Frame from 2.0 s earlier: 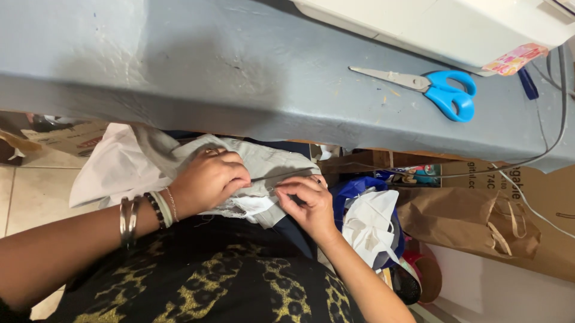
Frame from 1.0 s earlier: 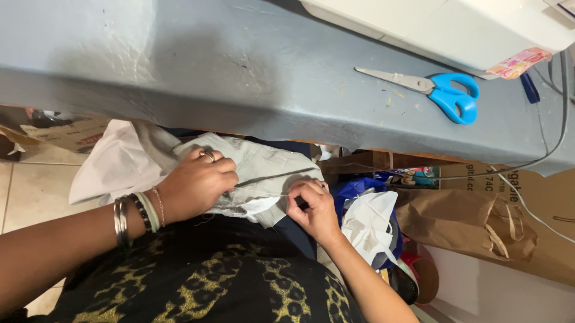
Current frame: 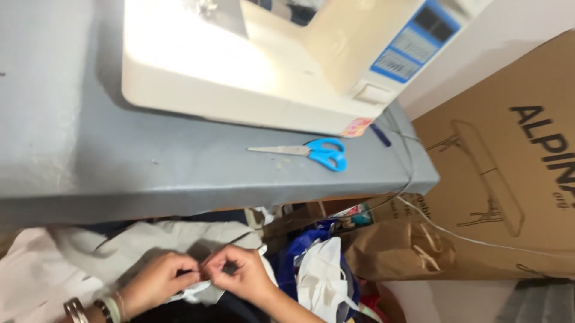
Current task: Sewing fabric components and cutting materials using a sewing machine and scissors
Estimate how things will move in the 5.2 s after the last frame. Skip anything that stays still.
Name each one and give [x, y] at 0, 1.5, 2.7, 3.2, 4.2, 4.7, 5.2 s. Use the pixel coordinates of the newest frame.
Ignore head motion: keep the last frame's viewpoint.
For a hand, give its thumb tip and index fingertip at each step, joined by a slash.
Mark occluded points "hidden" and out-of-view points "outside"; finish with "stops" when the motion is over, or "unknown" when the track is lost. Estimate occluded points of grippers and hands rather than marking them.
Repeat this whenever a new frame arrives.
blue-handled scissors: [308, 151] [280, 277] [240, 268] [393, 233] [386, 132] stops
grey and white fabric piece: [126, 258] [121, 271] [121, 267] [145, 267] [118, 256] [109, 257] [123, 253]
left hand: [206, 279]/[192, 284] [207, 267]/[207, 273] [209, 263]/[210, 264] [89, 255]/[93, 227] [189, 269]/[178, 274] [188, 233]/[198, 241] [218, 255]/[217, 242]
right hand: [207, 270]/[208, 269] [309, 285]/[293, 268] [268, 275]/[253, 263] [396, 252]/[389, 218] [248, 273]/[238, 252] [228, 244]/[228, 240] [234, 233]/[230, 230]

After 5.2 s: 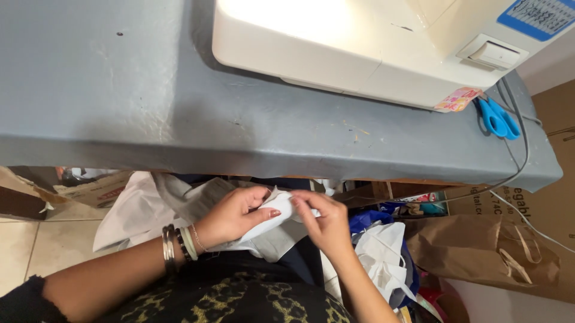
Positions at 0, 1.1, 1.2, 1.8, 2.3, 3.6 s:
blue-handled scissors: [487, 108] [487, 108] [487, 108] [483, 105] [536, 222] [313, 251]
grey and white fabric piece: [199, 201] [214, 199] [218, 204] [213, 205] [195, 202] [201, 203]
left hand: [278, 217]/[278, 205] [293, 230]/[296, 222] [296, 248]/[302, 235] [288, 235]/[304, 243] [281, 241]/[310, 213] [276, 256]/[303, 225]
right hand: [295, 199]/[291, 196] [369, 204]/[359, 210] [370, 212]/[362, 219] [491, 123]/[500, 100] [500, 234]/[504, 211] [328, 270]/[315, 243]

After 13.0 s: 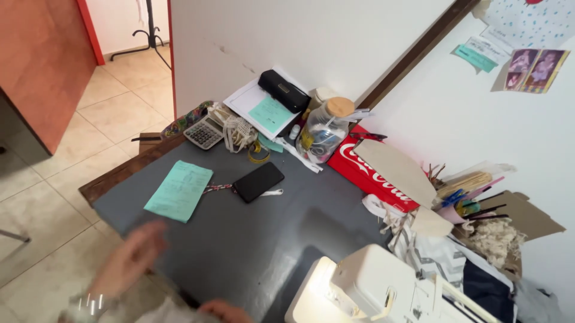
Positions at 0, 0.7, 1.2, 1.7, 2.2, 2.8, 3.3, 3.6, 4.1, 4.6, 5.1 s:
grey and white fabric piece: [175, 316] [134, 262] [71, 224] outside outside hidden hidden hidden hidden hidden hidden
left hand: [154, 249]/[164, 227] [156, 312]/[160, 295] unknown
right hand: [211, 314]/[197, 309] [81, 286]/[74, 278] [77, 228]/[72, 217] [57, 156]/[55, 155] outside unknown

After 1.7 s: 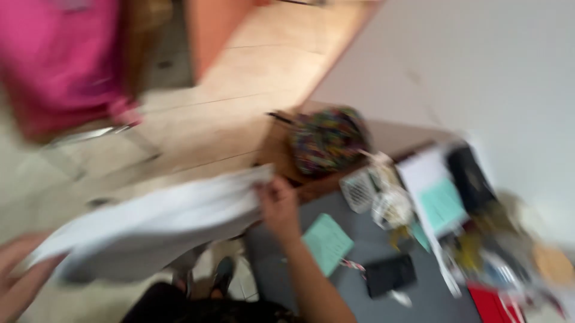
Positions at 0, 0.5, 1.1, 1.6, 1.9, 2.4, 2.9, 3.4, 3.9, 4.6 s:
grey and white fabric piece: [153, 224] [14, 235] outside outside hidden hidden hidden outside outside outside
left hand: [61, 258]/[62, 239] outside outside outside unknown
right hand: [259, 188]/[255, 183] [66, 164]/[61, 168] outside unknown

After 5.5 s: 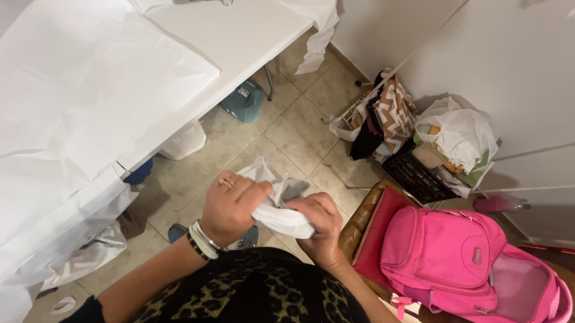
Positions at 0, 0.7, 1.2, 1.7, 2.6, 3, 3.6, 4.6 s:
grey and white fabric piece: [279, 206] [277, 215] [276, 212] [277, 224] [286, 229] [284, 224] [277, 228] [277, 202]
left hand: [268, 192]/[272, 187] [272, 193]/[271, 193] [264, 200]/[269, 195] [262, 210]/[261, 214] [282, 248]/[288, 237] [298, 249]/[304, 233] [293, 250]/[301, 228] [278, 222]/[275, 203]
right hand: [283, 213]/[288, 204] [277, 222]/[288, 204] [282, 214]/[283, 202] [285, 225]/[288, 213] [285, 207]/[281, 204] [285, 207]/[280, 199] [281, 216]/[273, 206] [312, 204]/[313, 197]

